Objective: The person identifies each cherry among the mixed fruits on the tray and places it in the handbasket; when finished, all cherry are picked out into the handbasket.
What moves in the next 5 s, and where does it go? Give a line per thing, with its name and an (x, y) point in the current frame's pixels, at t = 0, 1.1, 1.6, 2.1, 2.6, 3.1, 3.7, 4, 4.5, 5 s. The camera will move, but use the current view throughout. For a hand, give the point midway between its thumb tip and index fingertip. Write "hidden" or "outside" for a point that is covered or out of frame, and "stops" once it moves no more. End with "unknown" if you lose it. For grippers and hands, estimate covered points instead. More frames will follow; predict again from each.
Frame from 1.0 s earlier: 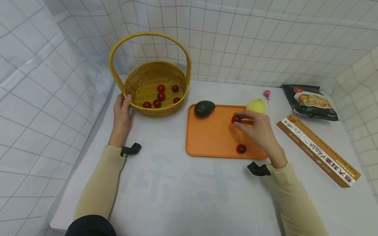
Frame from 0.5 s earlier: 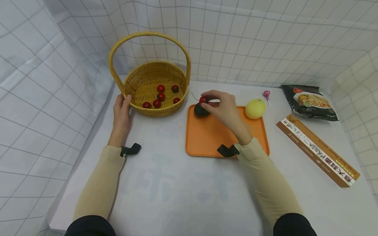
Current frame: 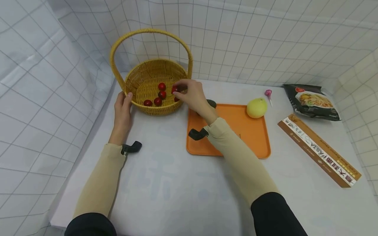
red cherry with stem: (175, 90) (138, 98) stops
red cherry with stem: (242, 148) (242, 148) (242, 148) (242, 148) (242, 148) (242, 148) (242, 148) (241, 148) (225, 146) (220, 147)
right hand: (168, 90) (159, 78) (178, 95) (207, 109) (228, 120) (235, 129) (234, 143) (232, 147) (217, 146) (212, 147)

